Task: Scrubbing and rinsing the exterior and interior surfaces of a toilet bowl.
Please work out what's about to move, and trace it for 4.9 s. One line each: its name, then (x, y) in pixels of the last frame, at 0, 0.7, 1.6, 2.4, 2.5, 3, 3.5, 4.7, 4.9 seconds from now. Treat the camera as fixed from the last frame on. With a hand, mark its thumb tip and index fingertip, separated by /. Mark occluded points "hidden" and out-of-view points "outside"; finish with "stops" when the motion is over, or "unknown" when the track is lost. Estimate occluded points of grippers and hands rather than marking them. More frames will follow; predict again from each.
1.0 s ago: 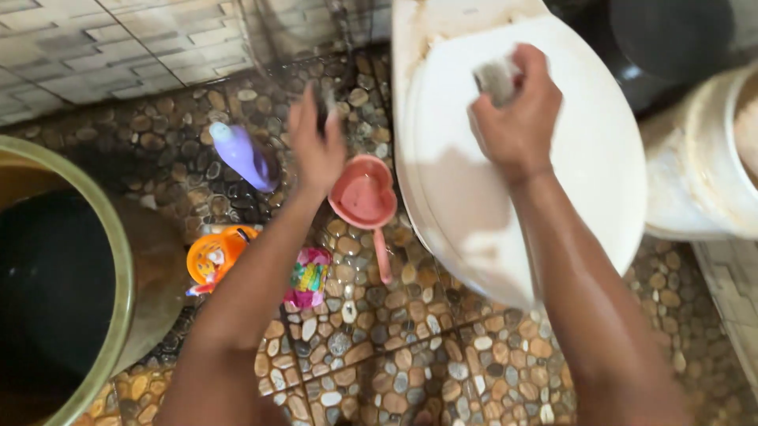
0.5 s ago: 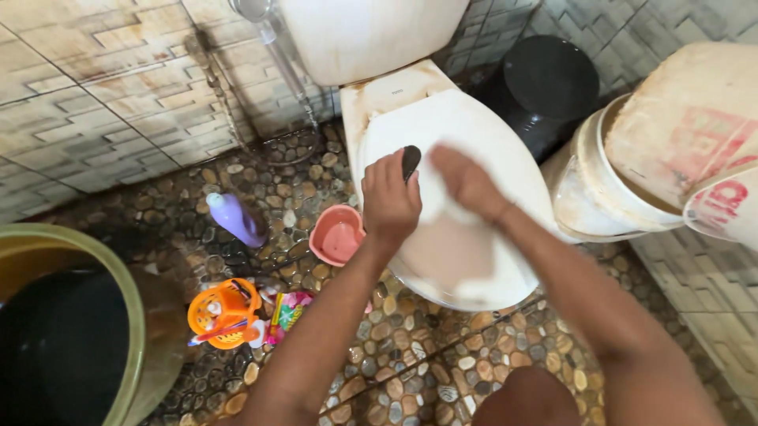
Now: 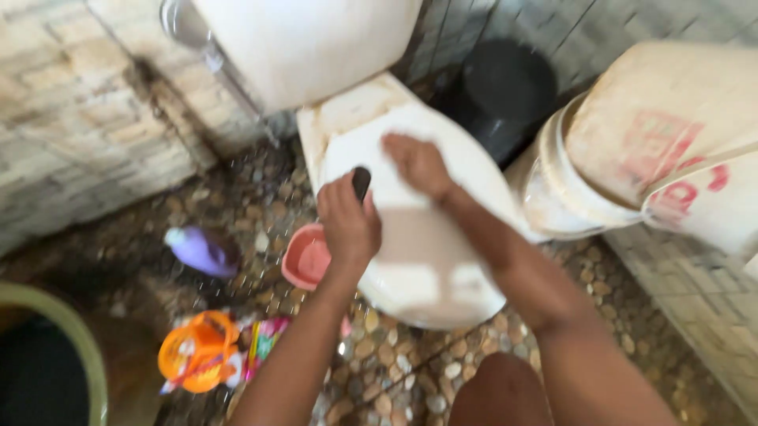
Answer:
black scouring pad: (360, 182) (309, 189) (344, 169) (351, 171) (355, 179) (345, 165) (337, 175) (345, 183) (352, 194)
left hand: (371, 193)/(352, 170) (329, 199)/(314, 196) (361, 182)/(345, 162) (365, 188)/(347, 166) (366, 188)/(346, 166) (359, 179)/(340, 157) (349, 181)/(325, 161) (357, 187)/(338, 166) (368, 197)/(347, 180)
right hand: (397, 136)/(394, 136) (316, 152)/(312, 153) (393, 128)/(383, 113) (480, 140)/(475, 132) (513, 190)/(510, 178) (388, 136)/(376, 119) (424, 240)/(414, 227) (392, 276)/(386, 258) (437, 232)/(427, 222)

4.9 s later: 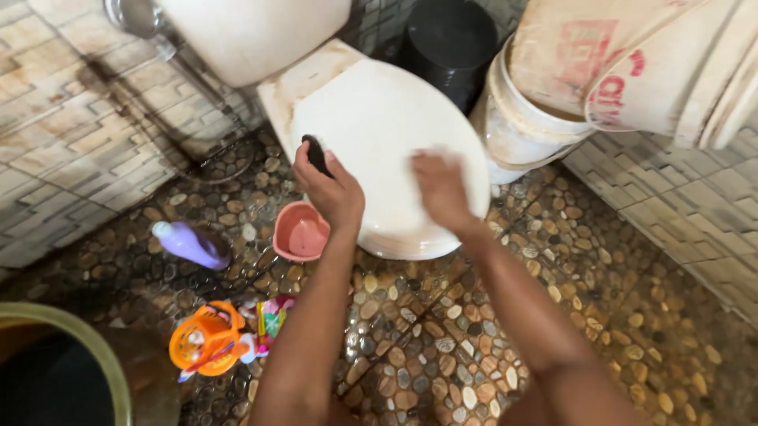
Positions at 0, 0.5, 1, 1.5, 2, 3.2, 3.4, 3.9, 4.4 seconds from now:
black scouring pad: (315, 155) (325, 150) (331, 136) (326, 150) (347, 156) (346, 177) (349, 184) (344, 207) (361, 286)
left hand: (331, 154)/(307, 142) (339, 149)/(317, 134) (344, 149)/(323, 131) (337, 155)/(315, 142) (354, 161)/(340, 142) (357, 183)/(347, 164) (358, 191)/(349, 173) (352, 215)/(343, 191) (369, 299)/(364, 280)
right hand: (405, 175)/(396, 170) (437, 186)/(440, 165) (482, 166)/(473, 155) (452, 87)/(450, 85) (456, 159)/(454, 142) (427, 238)/(415, 228) (373, 257)/(357, 241) (395, 246)/(376, 242) (455, 229)/(448, 217)

